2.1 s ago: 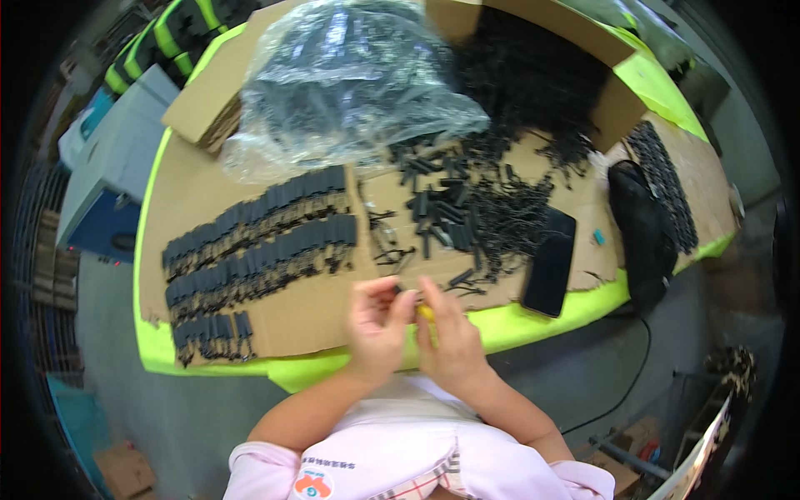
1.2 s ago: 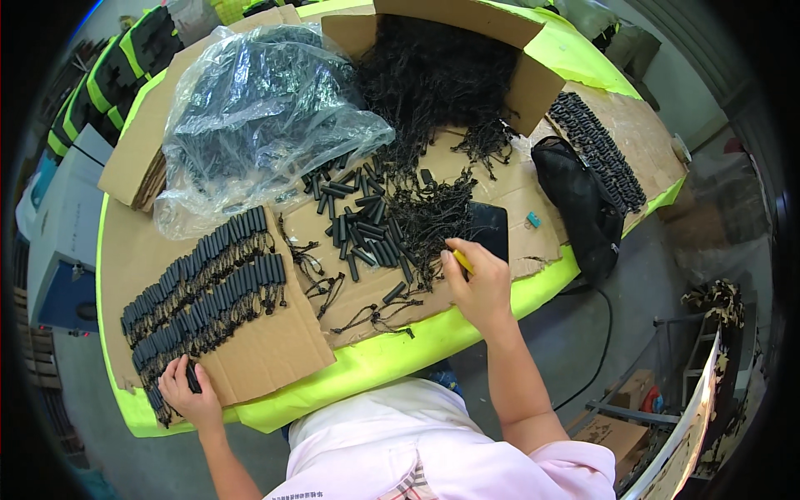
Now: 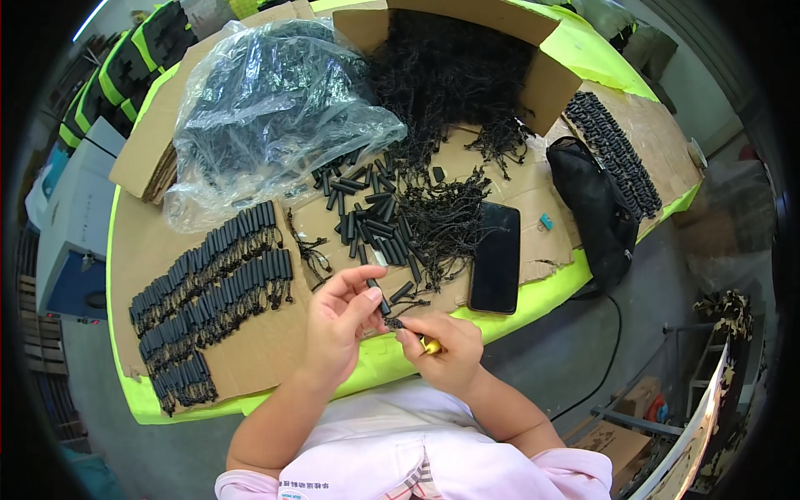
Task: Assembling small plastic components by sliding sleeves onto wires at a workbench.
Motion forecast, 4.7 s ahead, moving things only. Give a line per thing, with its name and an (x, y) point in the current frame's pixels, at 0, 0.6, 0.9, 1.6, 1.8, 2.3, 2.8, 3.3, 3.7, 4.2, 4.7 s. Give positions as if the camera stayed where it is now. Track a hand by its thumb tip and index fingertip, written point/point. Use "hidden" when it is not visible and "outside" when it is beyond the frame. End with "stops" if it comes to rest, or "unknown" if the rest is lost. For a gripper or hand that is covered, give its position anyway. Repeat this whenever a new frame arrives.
yellow-handled hook tool: (429, 345) (409, 359) (423, 337) (410, 328) (406, 326) (463, 234) (492, 279) (433, 355) (421, 358) (440, 331) hidden
black plastic sleeve: (379, 297) (370, 316) (375, 319) (360, 311) (280, 321) (248, 340) (222, 356) stops
black cord loop: (394, 324) (384, 336) (388, 333) (377, 328) (304, 346) (261, 364) (227, 378) stops
black plastic sleeve: hidden hidden hidden hidden hidden hidden hidden (384, 306) (383, 317) (390, 308) (369, 295)
black cord loop: hidden hidden hidden hidden hidden hidden (462, 287) (404, 316) (404, 321) (401, 327) (390, 321)
left hand: (380, 293)/(380, 273) (366, 313)/(363, 289) (381, 323)/(371, 288) (364, 312)/(343, 297) (285, 324)/(271, 311) (257, 323)/(247, 316) (366, 265)/(365, 244) (382, 303)/(375, 283) (388, 316)/(372, 303) (392, 312)/(383, 276) (367, 288)/(358, 274)
right hand: (402, 330)/(406, 320) (399, 334)/(397, 323) (388, 345)/(391, 328) (388, 331)/(380, 304) (403, 318)/(402, 294) (458, 235)/(467, 230) (475, 269)/(464, 259) (411, 322)/(416, 311) (412, 319)/(416, 313) (402, 324)/(403, 316) (408, 327)/(401, 294)

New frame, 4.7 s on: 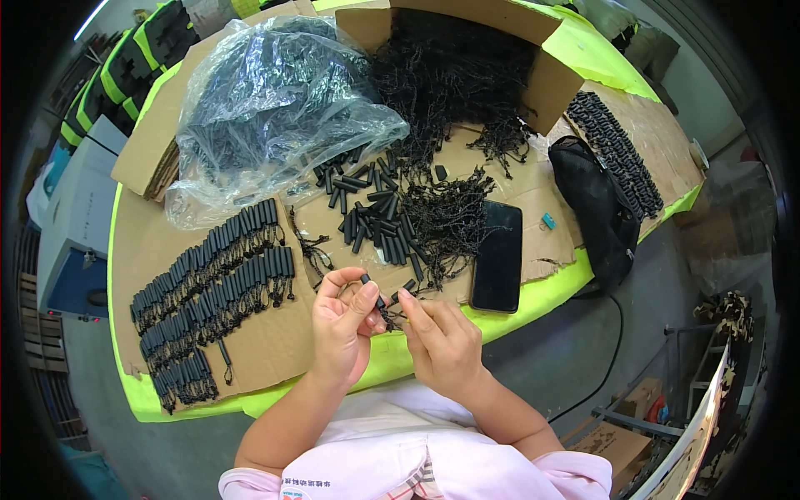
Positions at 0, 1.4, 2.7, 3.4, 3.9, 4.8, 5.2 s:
yellow-handled hook tool: hidden (492, 246) (466, 291) (431, 339) (419, 327) (397, 334) (397, 330)
black plastic sleeve: (372, 291) (231, 361) (231, 361) (231, 361) (231, 361) (231, 361) hidden
black cord loop: (392, 319) (233, 382) (233, 382) (233, 382) (233, 382) (233, 382) hidden
black plastic sleeve: hidden hidden hidden (383, 309) (373, 301) (281, 334) (230, 355)
black cord loop: hidden (453, 264) (430, 302) (398, 333) (400, 325) hidden hidden
left hand: (370, 286)/(361, 271) (355, 247)/(351, 231) (397, 310)/(404, 292) (380, 305)/(382, 281) (371, 297)/(365, 277) (293, 335)/(277, 322) (238, 360)/(224, 350)
right hand: (410, 325)/(404, 291) (463, 239)/(463, 234) (439, 283)/(436, 282) (402, 337)/(402, 334) (398, 324)/(402, 302) (390, 341)/(383, 309) (388, 336)/(382, 306)

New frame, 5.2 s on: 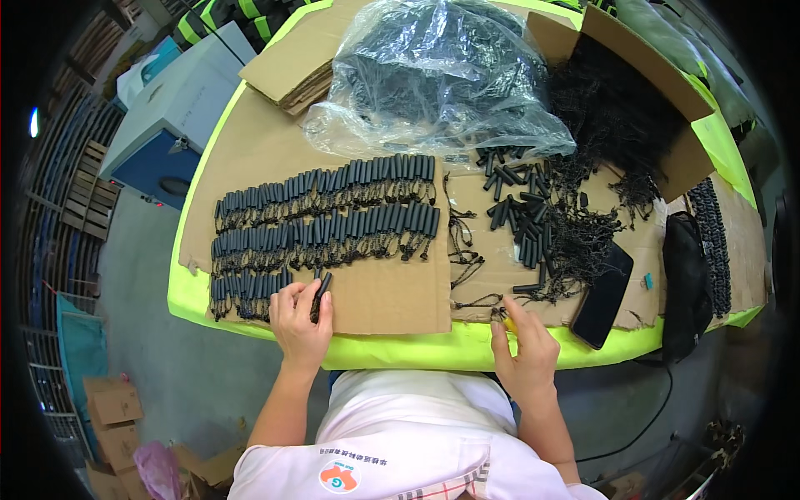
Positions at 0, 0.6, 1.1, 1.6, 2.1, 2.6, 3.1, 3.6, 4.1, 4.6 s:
yellow-handled hook tool: (509, 325) (512, 326) (514, 324) (509, 323) (514, 325) (556, 317) (589, 279) (592, 310) (563, 336) (518, 348)
black plastic sleeve: (322, 289) (301, 287) (310, 285) stops
black cord loop: hidden hidden hidden hidden hidden hidden hidden (588, 297) (552, 307) (529, 317)
left hand: (325, 296)/(317, 281) (306, 297)/(296, 289) (291, 324)/(280, 321) (290, 314)/(284, 310) (295, 296)/(289, 287) (431, 278)/(430, 265) (512, 292)/(519, 278) (511, 294)/(514, 275) (512, 288)/(510, 271) (509, 297)/(503, 271)
right hand: (495, 327)/(507, 298) (501, 326)/(510, 298) (502, 323)/(512, 296) (499, 324)/(508, 297) (504, 325)/(515, 299) (545, 307)/(554, 298) (585, 275)/(595, 264) (590, 290)/(587, 270) (538, 316)/(544, 300) (519, 325)/(527, 320)

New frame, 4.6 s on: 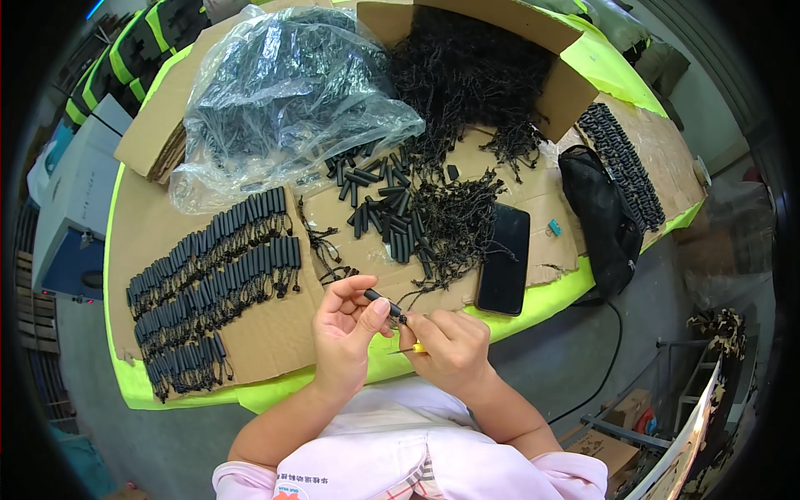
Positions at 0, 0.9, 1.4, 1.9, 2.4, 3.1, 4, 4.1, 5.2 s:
yellow-handled hook tool: (416, 349) (425, 323) (429, 309) (456, 268) (472, 274) (422, 359) hidden hidden (385, 348)
black plastic sleeve: (382, 302) (371, 296) (287, 321) (266, 330) (247, 338) stops
black cord loop: (399, 322) (390, 321) (298, 350) (244, 362) stops
black plastic sleeve: hidden hidden hidden hidden (370, 219) (379, 308) (372, 297) (370, 295) (301, 312)
black cord loop: hidden hidden hidden hidden (447, 275) (402, 325) (392, 323) (390, 322) (326, 329)
left hand: (383, 304)/(372, 279) (370, 296)/(363, 277) (295, 328)/(282, 311) (314, 299)/(304, 282) (366, 233)/(364, 203) (371, 299)/(372, 282) (371, 290)/(368, 272) (369, 289)/(364, 272) (321, 315)/(304, 302)
right hand: (411, 325)/(413, 319) (411, 330)/(403, 302) (421, 305)/(425, 282) (447, 263)/(455, 255) (456, 266)/(456, 263) (404, 330)/(412, 322) (402, 336)/(402, 301) (403, 335)/(402, 303) (379, 345)/(379, 308)

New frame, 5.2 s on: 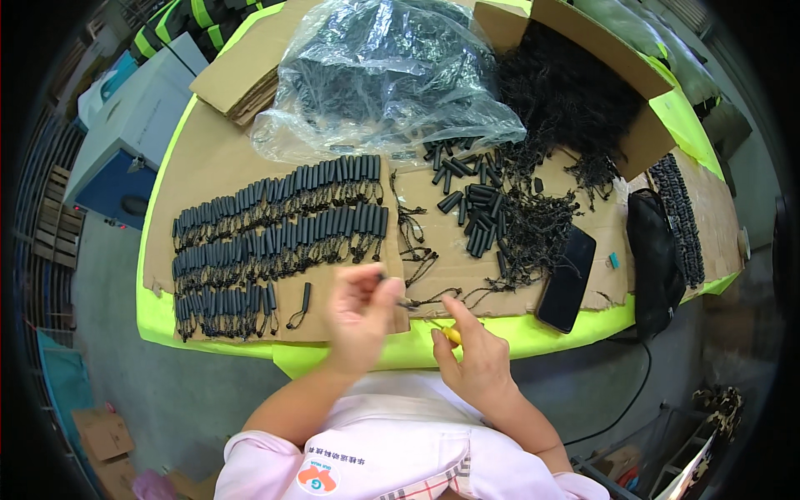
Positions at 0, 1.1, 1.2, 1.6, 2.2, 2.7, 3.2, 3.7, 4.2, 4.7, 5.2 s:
yellow-handled hook tool: (451, 335) (543, 284) (568, 271) (558, 277) (575, 254) (505, 330) (485, 326) (472, 315) (460, 304) (487, 214) (532, 266)
black plastic sleeve: (385, 281) (282, 300) (282, 300) (282, 300) (282, 300) (282, 300) (282, 300) (282, 300) hidden hidden hidden
black cord loop: (406, 304) (279, 325) (279, 325) (279, 325) (279, 325) (279, 325) (279, 325) (279, 325) hidden hidden hidden
black plastic sleeve: hidden (473, 208) (478, 225) (470, 253) (468, 273) (480, 280) (477, 281) (453, 275) (344, 287) (317, 294) (290, 302)
black cord loop: hidden (539, 270) (566, 263) (551, 264) (561, 247) (487, 307) (484, 307) (468, 302) (356, 320) (332, 324) (307, 328)
black plastic sleeve: hidden hidden hidden (455, 201) (455, 201) (455, 201) (455, 201) (455, 201) (455, 201) (455, 201) (465, 237)
left hand: (398, 289)/(385, 272) (468, 237)/(464, 224) (465, 240)/(466, 223) (457, 265)/(465, 244) (455, 276)/(456, 253) (462, 281)/(463, 258) (459, 284)/(457, 256) (441, 275)/(431, 256) (345, 295)/(335, 276) (356, 258)/(352, 245) (442, 197)/(444, 181)
right hand: (444, 332)/(458, 295) (529, 271)/(534, 268) (554, 263)/(557, 260) (532, 248)/(535, 236) (552, 242)/(550, 232) (473, 313)/(474, 304) (458, 307)/(470, 303) (470, 317)/(471, 285) (452, 302)/(456, 274) (489, 220)/(491, 209) (509, 259)/(508, 247)

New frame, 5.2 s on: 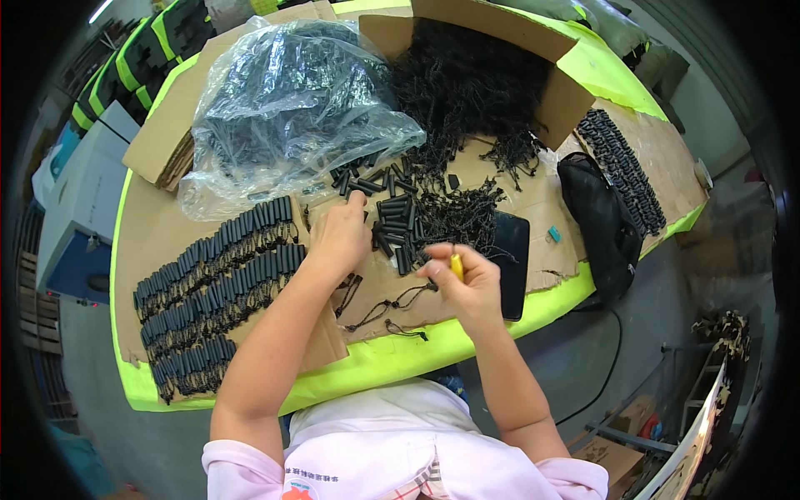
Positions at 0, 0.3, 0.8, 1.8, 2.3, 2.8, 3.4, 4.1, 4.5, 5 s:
yellow-handled hook tool: (456, 266) (435, 321) (420, 331) (429, 269) (432, 245) (459, 295) (433, 338) (407, 347) (405, 356) (413, 333)
black plastic sleeve: (375, 257) (383, 283) (380, 300) (314, 313) (275, 334) (241, 351) stops
black cord loop: (428, 272) (404, 303) (395, 321) (346, 333) hidden hidden (241, 375) stops
black plastic sleeve: hidden (372, 234) (372, 234) (372, 234) (372, 234) (376, 231) (388, 296) (365, 322) (372, 321) (362, 306)
black cord loop: hidden hidden hidden hidden hidden (435, 300) (398, 325) (394, 325) (389, 338) (390, 326)
left hand: (358, 219)/(357, 203) (385, 280)/(381, 260) (383, 301)/(376, 272) (324, 318)/(304, 302) (273, 325)/(264, 312) (370, 243)/(377, 223) (389, 299)/(388, 279) (371, 318)/(357, 306) (375, 319)/(368, 293) (369, 307)/(365, 282)
right hand: (431, 266)/(428, 254) (408, 307)/(416, 301) (399, 327)/(408, 313) (382, 336)/(380, 307) (434, 246)/(437, 237) (433, 292)/(433, 285) (403, 335)/(411, 323) (404, 334)/(409, 329) (405, 343)/(398, 334) (395, 336)/(391, 314)

